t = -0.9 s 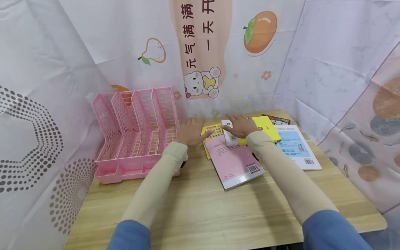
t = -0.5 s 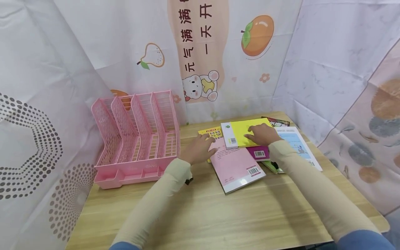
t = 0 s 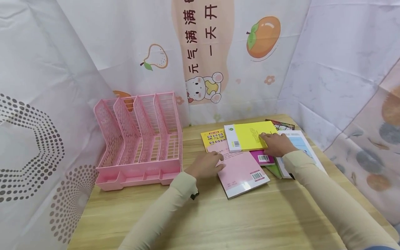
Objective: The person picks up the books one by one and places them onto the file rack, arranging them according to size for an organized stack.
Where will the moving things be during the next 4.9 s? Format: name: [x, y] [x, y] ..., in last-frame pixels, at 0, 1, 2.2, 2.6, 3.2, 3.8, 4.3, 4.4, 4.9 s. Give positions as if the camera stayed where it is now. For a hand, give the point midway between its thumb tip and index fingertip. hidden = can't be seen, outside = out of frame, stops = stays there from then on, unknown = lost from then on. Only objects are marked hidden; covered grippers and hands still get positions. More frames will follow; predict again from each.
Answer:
yellow book with white bottom band: [252, 136] [251, 135] [251, 136] [251, 135] [254, 136] [257, 130] [251, 135] [249, 136] [240, 146]
left hand: [228, 164] [227, 172] [225, 169] [224, 170] [221, 163] [217, 159] [213, 150] [214, 148] [221, 152]
right hand: [267, 144] [273, 140] [275, 143] [272, 141] [276, 135] [282, 125] [277, 128] [275, 128] [264, 133]

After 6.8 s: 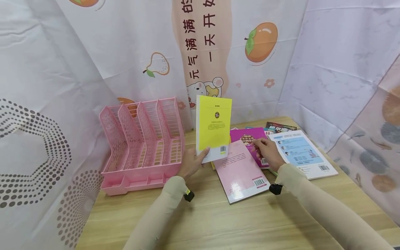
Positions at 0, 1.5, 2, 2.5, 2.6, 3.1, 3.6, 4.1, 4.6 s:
yellow book with white bottom band: [214, 128] [187, 121] [178, 122] [171, 124] [169, 124] [163, 123] [157, 124] [150, 124] [140, 123]
left hand: [213, 149] [189, 144] [180, 144] [172, 147] [171, 147] [166, 147] [162, 147] [156, 148] [148, 148]
right hand: [257, 142] [231, 149] [221, 152] [215, 156] [214, 156] [195, 163] [184, 164] stops

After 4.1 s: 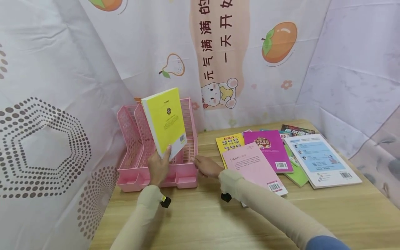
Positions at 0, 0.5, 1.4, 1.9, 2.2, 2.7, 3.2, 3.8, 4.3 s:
yellow book with white bottom band: [165, 124] [156, 123] [135, 128] [129, 128] [124, 129] [118, 131] [118, 133] [126, 136] [127, 136]
left hand: [171, 148] [163, 147] [142, 150] [137, 151] [132, 152] [124, 152] [122, 154] [128, 157] [126, 142]

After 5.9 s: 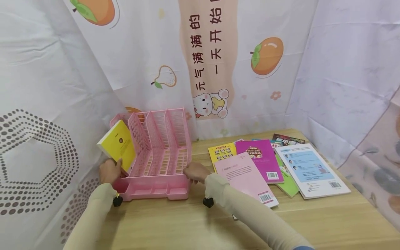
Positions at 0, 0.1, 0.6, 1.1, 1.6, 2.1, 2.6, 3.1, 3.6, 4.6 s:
left hand: [121, 165] [121, 166] [116, 160] [157, 151] [191, 154] [218, 167] [226, 196] [230, 199] [228, 197] [226, 195]
right hand: [188, 176] [189, 175] [199, 172] [215, 165] [234, 163] [257, 163] [267, 170] [263, 180] [261, 185] [259, 179]

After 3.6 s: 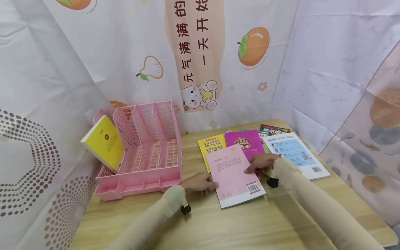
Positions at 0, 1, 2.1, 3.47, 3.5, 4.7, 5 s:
light pink book: [234, 175] [233, 174] [228, 161] [197, 138] [196, 138] [157, 127] [153, 127]
left hand: [219, 189] [217, 187] [227, 173] [201, 155] [200, 154] [168, 143] [165, 144]
right hand: [250, 174] [248, 170] [243, 161] [228, 174] [227, 173] [207, 169] [199, 169]

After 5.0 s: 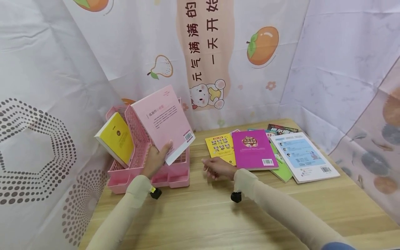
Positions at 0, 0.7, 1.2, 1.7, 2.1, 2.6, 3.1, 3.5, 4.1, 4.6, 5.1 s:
light pink book: [164, 124] [156, 127] [150, 128] [142, 129] [133, 129] [125, 132] [117, 135] [119, 136] [130, 135] stops
left hand: [174, 141] [167, 144] [161, 146] [153, 147] [146, 148] [136, 151] [129, 155] [128, 156] [136, 153] [132, 147] [130, 144]
right hand: [207, 167] [188, 165] stops

